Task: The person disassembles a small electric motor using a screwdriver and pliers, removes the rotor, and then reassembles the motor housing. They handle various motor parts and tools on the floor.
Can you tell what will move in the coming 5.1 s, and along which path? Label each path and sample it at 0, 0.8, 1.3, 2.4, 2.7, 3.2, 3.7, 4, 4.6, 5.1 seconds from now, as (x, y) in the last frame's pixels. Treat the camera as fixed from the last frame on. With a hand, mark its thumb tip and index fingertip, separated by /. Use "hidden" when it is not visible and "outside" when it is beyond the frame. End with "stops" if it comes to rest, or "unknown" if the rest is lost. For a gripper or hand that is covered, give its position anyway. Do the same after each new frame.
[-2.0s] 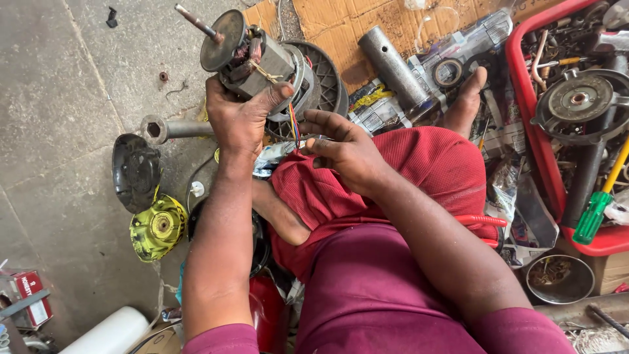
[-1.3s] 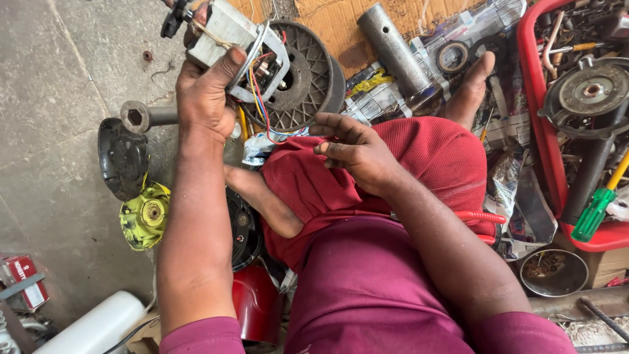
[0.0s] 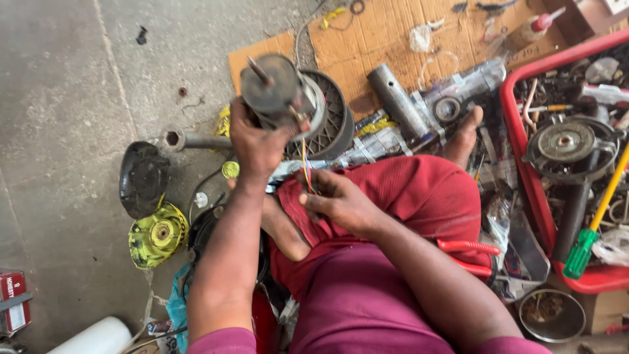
electric motor with shaft, disc and coloured wires: (280, 96) (298, 106) (298, 106) (298, 106) (298, 106) (298, 106) (298, 106) (298, 106) (298, 106) (285, 88)
grey metal motor housing frame with round cap: (570, 149) (570, 149) (570, 149) (570, 149) (570, 149) (575, 168) (595, 177) outside (598, 153) (456, 145)
left hand: (304, 121)/(268, 93) (308, 132)/(247, 92) (280, 86)/(277, 74) (293, 75)/(280, 54) (290, 75)/(243, 92) (278, 91)/(265, 89) (293, 86)/(268, 73) (285, 79)/(268, 76) (311, 149)/(280, 63) (293, 99)/(265, 67)
right hand: (303, 197)/(296, 183) (441, 159)/(440, 154) (594, 218)/(588, 213) (563, 219)/(559, 216) (565, 210)/(581, 214) (561, 186)/(596, 192) (581, 200)/outside outside (589, 183)/(594, 155) (473, 166)/(470, 141)

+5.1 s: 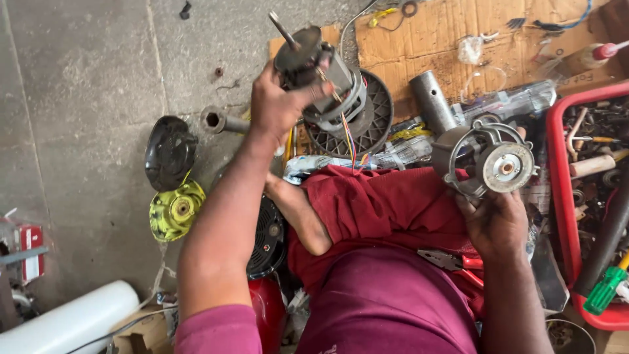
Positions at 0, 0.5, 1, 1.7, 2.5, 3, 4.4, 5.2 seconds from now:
electric motor with shaft, disc and coloured wires: (322, 79) (314, 77) (318, 80) (346, 100) (344, 106) (339, 108) (325, 83) (328, 81)
left hand: (329, 90)/(306, 56) (315, 76)/(295, 46) (321, 84)/(296, 49) (363, 126)/(325, 71) (372, 120)/(327, 78) (348, 149)/(337, 68) (336, 91)/(317, 64) (339, 95)/(322, 67)

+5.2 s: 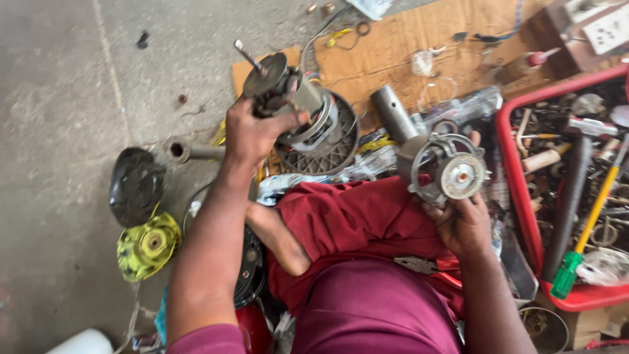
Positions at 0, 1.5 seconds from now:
electric motor with shaft, disc and coloured wires: (293, 101) (325, 128)
grey metal motor housing frame with round cap: (443, 169) (488, 112)
left hand: (304, 114)/(286, 88) (333, 146)/(300, 91)
right hand: (455, 190)/(453, 168) (605, 216)/(602, 204)

